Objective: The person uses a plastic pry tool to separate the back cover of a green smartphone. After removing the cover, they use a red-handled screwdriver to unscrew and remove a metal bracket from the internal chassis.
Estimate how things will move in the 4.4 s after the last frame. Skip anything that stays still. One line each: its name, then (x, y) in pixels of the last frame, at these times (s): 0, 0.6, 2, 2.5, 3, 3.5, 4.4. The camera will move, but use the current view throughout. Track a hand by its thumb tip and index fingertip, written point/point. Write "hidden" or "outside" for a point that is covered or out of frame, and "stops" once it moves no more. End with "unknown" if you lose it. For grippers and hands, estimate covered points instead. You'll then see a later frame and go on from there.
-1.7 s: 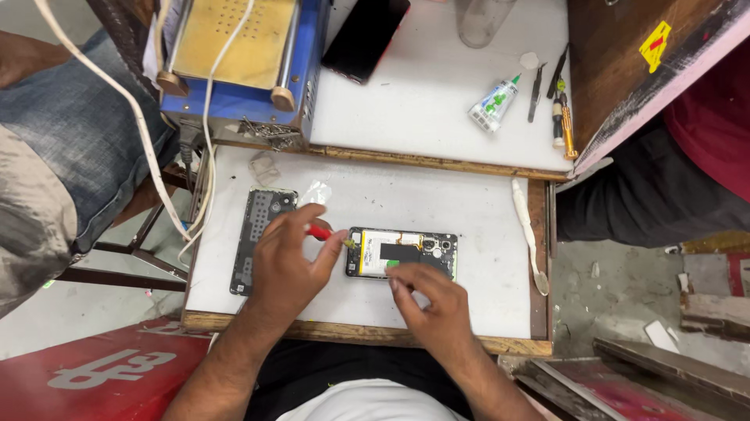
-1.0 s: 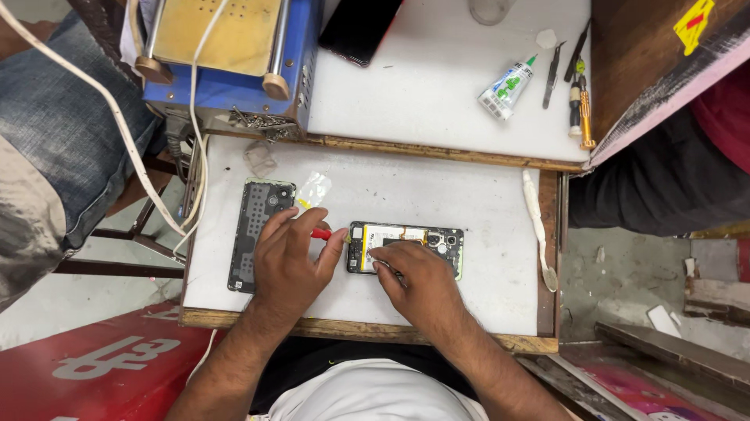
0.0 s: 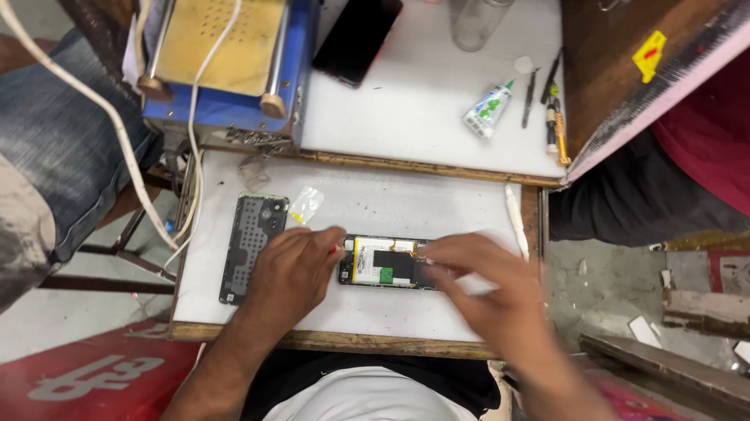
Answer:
red-handled screwdriver: (333, 249) (326, 250) (318, 261) hidden hidden hidden (341, 261)
left hand: (342, 255)/(337, 231) (342, 255)/(326, 231) (337, 263)/(317, 237) (343, 278)/(360, 256) (344, 282)/(365, 269) (342, 280)/(361, 260) (355, 264)/(341, 245)
right hand: (434, 277)/(432, 254) (361, 302)/(355, 282) (358, 282)/(354, 256) (359, 290)/(368, 255) (367, 310)/(366, 294) (373, 323)/(371, 306) (373, 324)/(370, 311)

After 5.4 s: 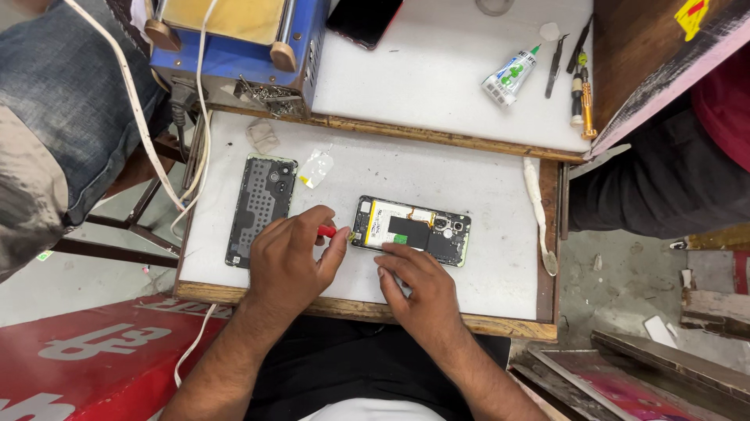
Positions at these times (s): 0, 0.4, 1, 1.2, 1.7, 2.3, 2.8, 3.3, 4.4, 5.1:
red-handled screwdriver: (329, 232) hidden hidden hidden hidden hidden (332, 233) (331, 230) (313, 224) (321, 235)
left hand: (347, 232)/(327, 211) (345, 255)/(357, 236) (352, 244)/(359, 227) (350, 239)/(357, 223) (351, 244)/(353, 224) (356, 247)/(362, 233) (349, 236)/(333, 212) (348, 231)/(325, 211) (328, 222)/(303, 196) (337, 235)/(316, 209)
right hand: (384, 273)/(379, 260) (381, 273)/(378, 257) (379, 270)/(377, 256) (379, 270)/(377, 256) (379, 272)/(375, 258) (382, 270)/(379, 257) (382, 274)/(379, 263) (474, 256)/(478, 240) (379, 259)/(368, 202) (459, 244)/(474, 207)

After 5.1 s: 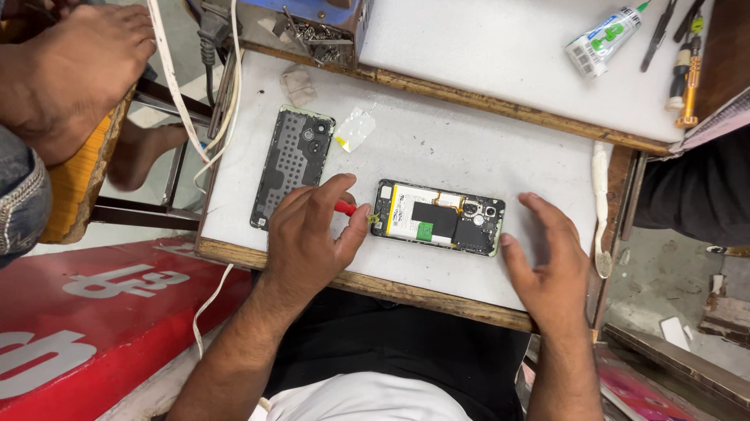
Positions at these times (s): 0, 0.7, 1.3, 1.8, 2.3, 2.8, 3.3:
red-handled screwdriver: (348, 209) (362, 207) (411, 221) (452, 232) (444, 205) (437, 202) (448, 205)
left hand: (366, 210)/(346, 180) (385, 215)/(365, 183) (387, 210)/(387, 185) (468, 248)/(466, 207) (455, 207)/(437, 171) (446, 206)/(439, 165) (462, 217)/(458, 184)
right hand: (503, 234)/(530, 196) (477, 255)/(509, 200) (472, 261)/(507, 201) (469, 268)/(500, 210) (499, 245)/(502, 244) (470, 264)/(508, 199) (468, 264)/(501, 216)

